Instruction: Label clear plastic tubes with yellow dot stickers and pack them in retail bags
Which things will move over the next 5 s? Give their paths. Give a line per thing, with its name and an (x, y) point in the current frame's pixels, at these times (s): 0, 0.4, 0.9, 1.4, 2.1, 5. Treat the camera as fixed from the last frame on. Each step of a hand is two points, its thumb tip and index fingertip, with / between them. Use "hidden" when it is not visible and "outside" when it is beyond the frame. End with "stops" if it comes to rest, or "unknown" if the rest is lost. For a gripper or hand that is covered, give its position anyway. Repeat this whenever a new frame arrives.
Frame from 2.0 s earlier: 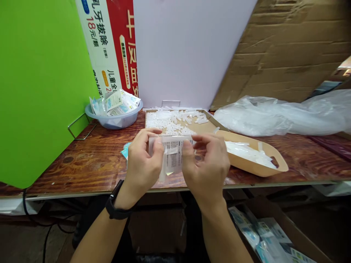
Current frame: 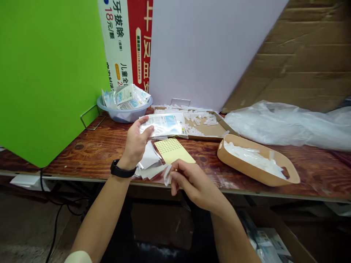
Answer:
clear retail bag with printed card: (162, 125) (175, 127) (178, 129) (192, 133) (180, 144) outside
left hand: (155, 126)/(149, 117) (166, 132)/(157, 118) (169, 135)/(160, 121) (181, 147)/(170, 123) (169, 148)/(178, 137) unknown
right hand: (170, 173)/(169, 181) (173, 153)/(168, 153) (172, 144)/(172, 149) (186, 146)/(184, 149) (207, 147)/(201, 150) outside

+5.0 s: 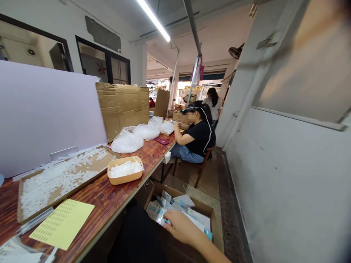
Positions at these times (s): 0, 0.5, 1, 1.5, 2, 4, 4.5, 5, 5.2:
clear retail bag with printed card: (157, 213) (149, 199) hidden hidden hidden hidden hidden hidden hidden
clear retail bag with printed card: (16, 254) (16, 254) (16, 254) (16, 254) outside hidden hidden hidden outside
bunch of clear plastic tubes: (36, 221) (36, 221) (36, 221) (33, 223) (49, 203) (45, 251) (61, 217) (47, 235) (39, 252)
right hand: (165, 225)/(163, 223) (104, 235)/(102, 232) (85, 209)/(84, 209) (45, 219)/(42, 220) (45, 210)/(48, 211) outside/(38, 253) (65, 213)/(69, 208) (58, 230)/(60, 227) (50, 240)/(54, 237)

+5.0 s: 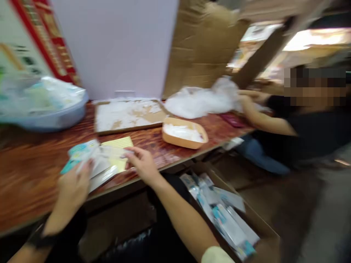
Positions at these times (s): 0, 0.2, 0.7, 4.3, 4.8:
clear retail bag with printed card: hidden (94, 162) (88, 152) hidden hidden
bunch of clear plastic tubes: (114, 152) (104, 162) (110, 159) hidden hidden
right hand: (123, 154)/(122, 151) (116, 157)/(117, 156) (105, 156)/(103, 152) unknown

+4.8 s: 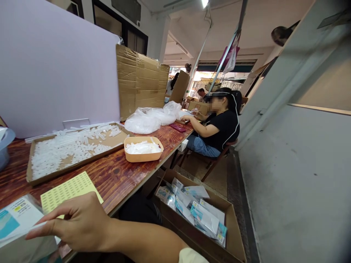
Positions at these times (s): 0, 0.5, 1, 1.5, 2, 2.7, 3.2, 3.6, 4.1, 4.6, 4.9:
clear retail bag with printed card: hidden (3, 220) (18, 203) (31, 205) (47, 192) (47, 194) (30, 198) (35, 197) (45, 199) (52, 196) (48, 198)

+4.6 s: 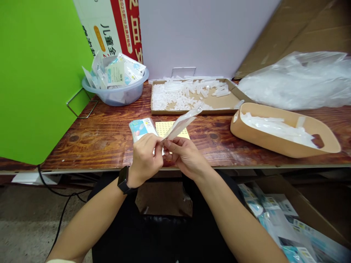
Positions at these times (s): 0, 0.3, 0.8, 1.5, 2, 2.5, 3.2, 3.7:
clear retail bag with printed card: (180, 124) (178, 125) (174, 129) (169, 132) (162, 140) (166, 152) (174, 158) (178, 167)
left hand: (160, 142)/(163, 149) (160, 142)/(160, 150) (163, 141)/(159, 150) (158, 142)/(153, 150) (158, 142)/(159, 136) (166, 150)/(164, 151) (170, 143)/(170, 151) (177, 157)/(171, 161)
right hand: (165, 142)/(165, 145) (166, 143)/(167, 146) (183, 129)/(185, 133) (169, 149)/(157, 147) (162, 158)/(151, 160) (164, 146)/(165, 143) (193, 140)/(184, 142) (176, 155)/(178, 160)

